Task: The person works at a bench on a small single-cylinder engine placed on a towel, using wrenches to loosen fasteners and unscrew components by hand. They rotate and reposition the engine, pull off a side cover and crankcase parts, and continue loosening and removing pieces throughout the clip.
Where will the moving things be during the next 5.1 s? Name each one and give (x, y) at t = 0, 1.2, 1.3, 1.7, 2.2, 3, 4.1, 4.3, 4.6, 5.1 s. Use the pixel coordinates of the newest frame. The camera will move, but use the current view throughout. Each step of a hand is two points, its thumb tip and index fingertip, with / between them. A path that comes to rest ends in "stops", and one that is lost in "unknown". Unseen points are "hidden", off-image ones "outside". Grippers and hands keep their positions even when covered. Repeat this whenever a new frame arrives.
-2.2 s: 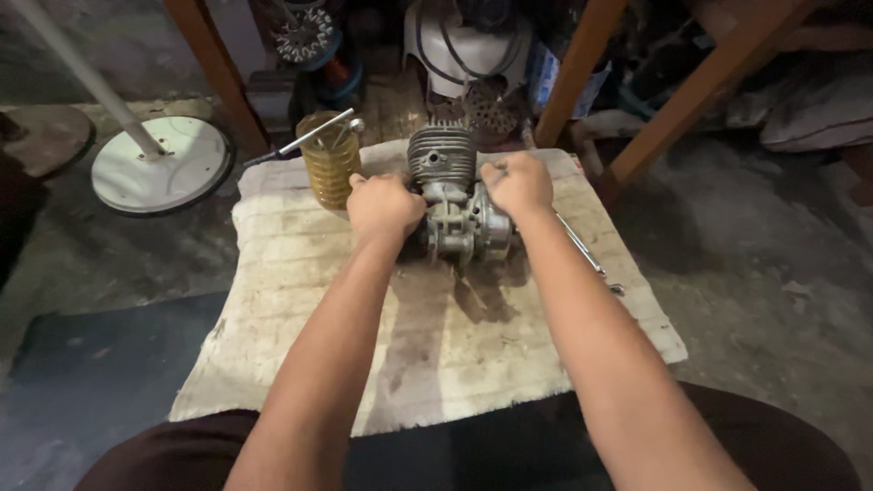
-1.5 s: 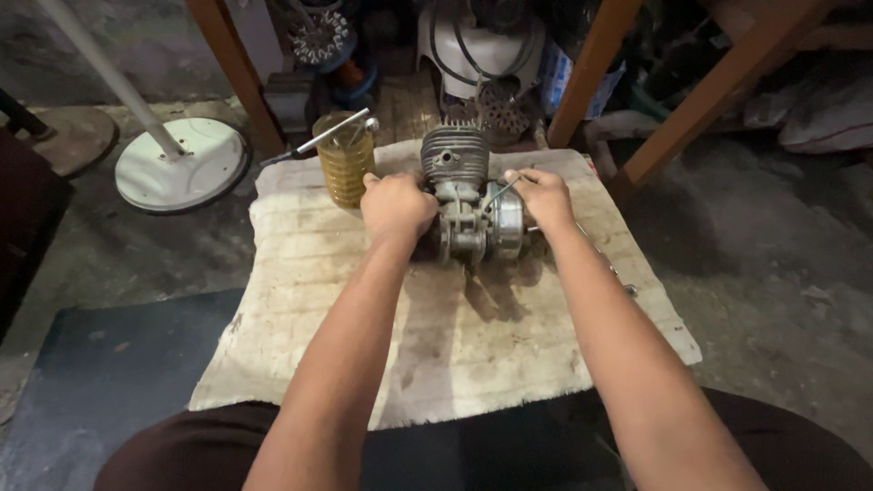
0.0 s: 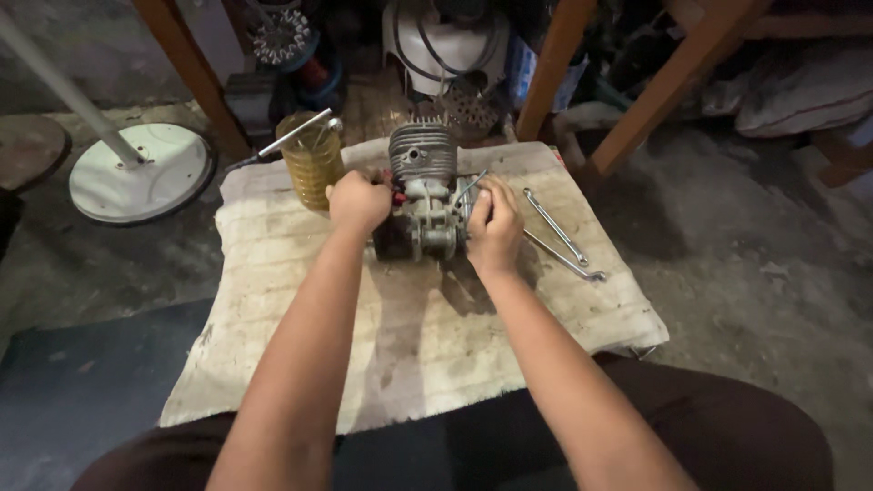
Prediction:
small single-cylinder engine: (427, 199) (425, 180) stops
left hand: (387, 181)/(381, 185) (384, 191)/(376, 172) (385, 191)/(372, 170) (391, 192)/(376, 167) (386, 191)/(378, 177) (387, 192)/(378, 163) (390, 192)/(384, 172) (392, 195)/(386, 180) (393, 190)/(380, 162) (381, 149)/(378, 129)
right hand: (485, 193)/(481, 181) (464, 143)/(465, 147) (467, 147)/(468, 143) (456, 143)/(456, 154) (481, 203)/(473, 169) (481, 208)/(469, 166) (444, 139)/(459, 150) (468, 161)/(465, 151) (500, 200)/(484, 174) (387, 177)/(394, 158)

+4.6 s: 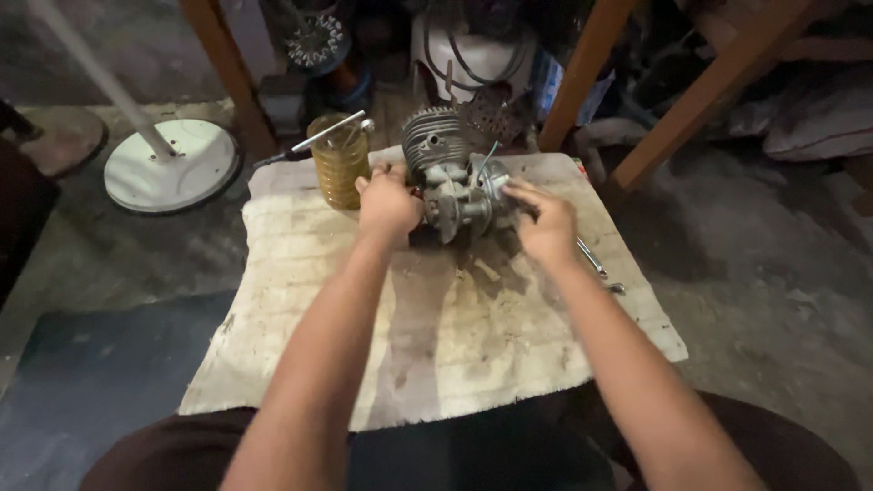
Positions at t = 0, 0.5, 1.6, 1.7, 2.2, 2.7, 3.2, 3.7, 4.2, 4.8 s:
small piece of brown sandpaper: hidden (407, 151) (358, 175) (382, 201) (380, 207) (379, 189) (383, 196) (386, 199) (393, 203) (392, 206)
left hand: (414, 195)/(403, 166) (405, 153)/(403, 134) (356, 218)/(346, 146) (369, 232)/(364, 146) (352, 240)/(382, 172) (389, 224)/(386, 171) (403, 227)/(384, 177) (395, 236)/(386, 175) (404, 239)/(395, 178) (419, 235)/(386, 163)
right hand: (520, 210)/(505, 183) (410, 181)/(418, 163) (446, 181)/(455, 182) (445, 182)/(455, 182) (448, 182)/(458, 184) (445, 182)/(457, 183) (446, 181)/(456, 183) (448, 183)/(444, 186) stops

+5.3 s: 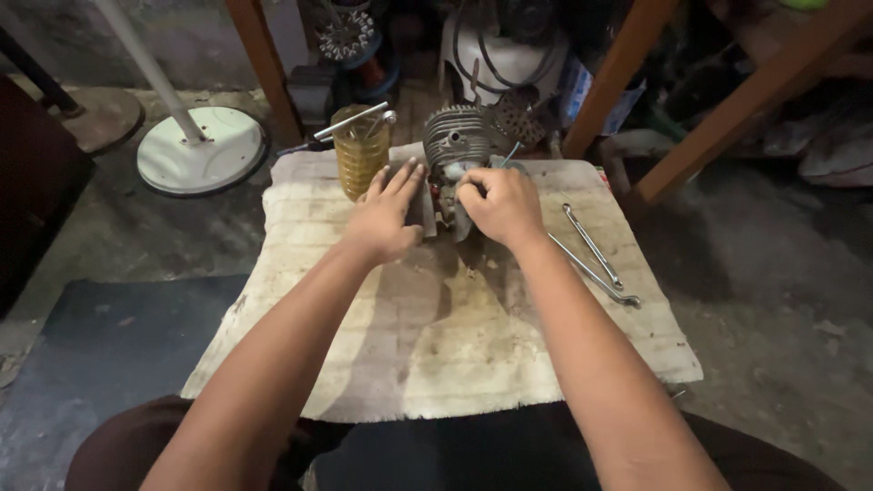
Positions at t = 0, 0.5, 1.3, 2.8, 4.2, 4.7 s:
small piece of brown sandpaper: (419, 205) hidden hidden (420, 182) (406, 200) hidden
left hand: (417, 234)/(419, 166) (451, 204)/(419, 160) (444, 205)/(418, 167) (420, 159)/(411, 184) (407, 221)/(422, 179) (409, 243)/(427, 235)

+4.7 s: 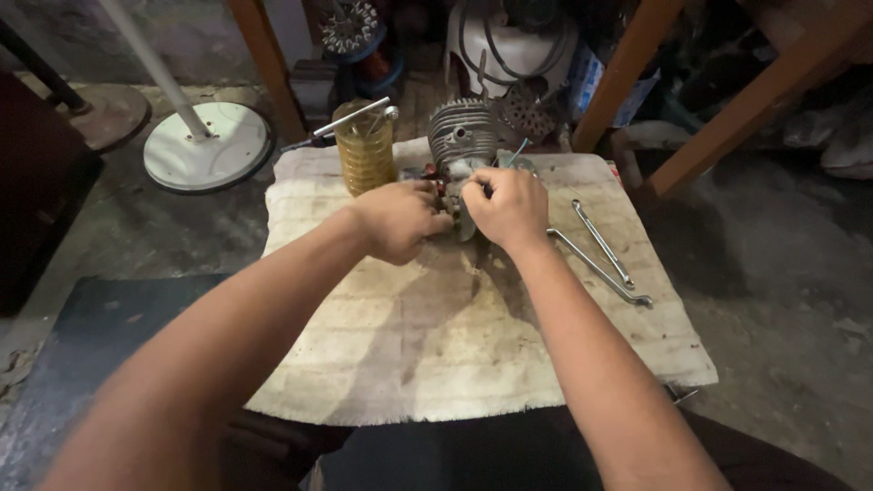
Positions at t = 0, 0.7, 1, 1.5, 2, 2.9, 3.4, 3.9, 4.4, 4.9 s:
left hand: (414, 240)/(433, 231) (420, 226)/(424, 224) (426, 242)/(431, 217) (411, 250)/(432, 213) (423, 255)/(432, 213) (427, 246)/(428, 221) (426, 258)/(429, 230) (422, 247)/(438, 217) (429, 250)/(422, 223) (434, 265)/(429, 239)
right hand: (469, 183)/(471, 182) (471, 180)/(472, 181) (469, 181)/(471, 180) (469, 181)/(470, 180) (468, 183)/(468, 185) (464, 185)/(463, 184) (466, 189)/(463, 187) (469, 196)/(465, 194) (470, 199)/(466, 199) (470, 190)/(471, 193)

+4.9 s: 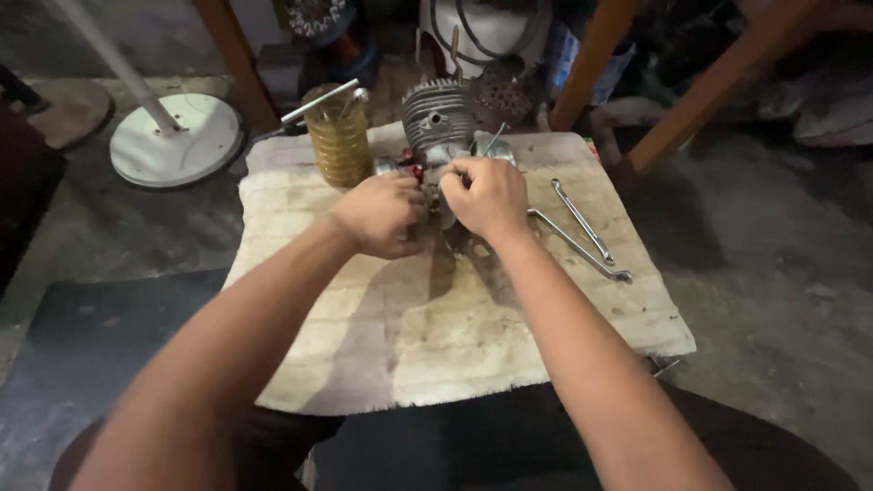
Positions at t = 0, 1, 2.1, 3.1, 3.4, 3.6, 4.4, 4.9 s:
small piece of brown sandpaper: hidden hidden hidden (418, 181) (408, 156) (487, 128) (493, 129) (509, 150)
left hand: (417, 252)/(411, 226) (424, 215)/(410, 178) (427, 192)/(420, 167) (428, 193)/(404, 139) (427, 196)/(410, 152) (427, 201)/(422, 153) (425, 202)/(427, 170) (424, 198)/(416, 143)
right hand: (449, 174)/(450, 177) (451, 170)/(451, 171) (433, 201)/(442, 188) (426, 165)/(425, 177) (428, 177)/(423, 173) (515, 165)/(506, 148) (486, 134)/(502, 139) (492, 166)/(505, 140)

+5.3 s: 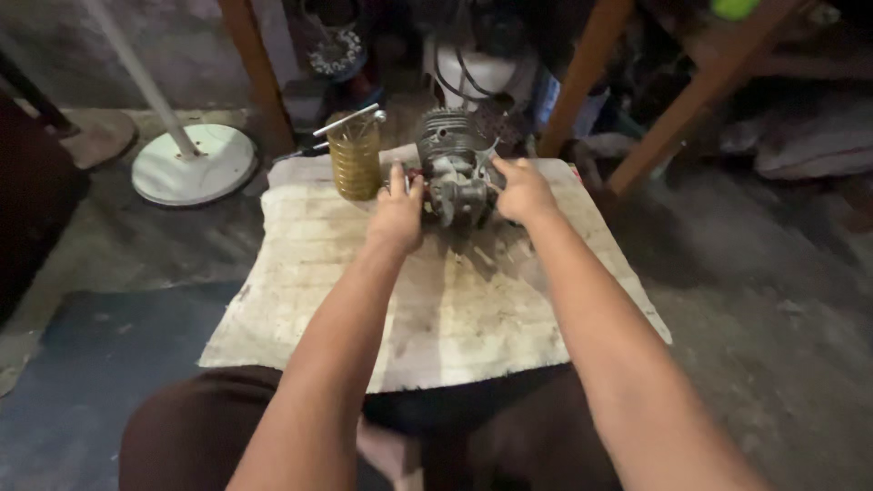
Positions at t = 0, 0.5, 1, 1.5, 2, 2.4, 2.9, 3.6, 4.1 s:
small piece of brown sandpaper: (502, 172) (503, 171) (505, 169) (481, 155) (494, 161) (504, 173) (577, 60) (512, 160) (515, 160)
left hand: (407, 229)/(419, 174) (407, 236)/(416, 178) (412, 209)/(414, 190) (415, 219)/(416, 190) stops
right hand: (502, 191)/(492, 151) (489, 193)/(491, 160) (512, 164)/(505, 167) (473, 154)/(478, 155) (499, 140)/(490, 147) (496, 177)/(502, 175) (575, 54)/(567, 61) (503, 159)/(510, 164) (511, 145)/(510, 152)

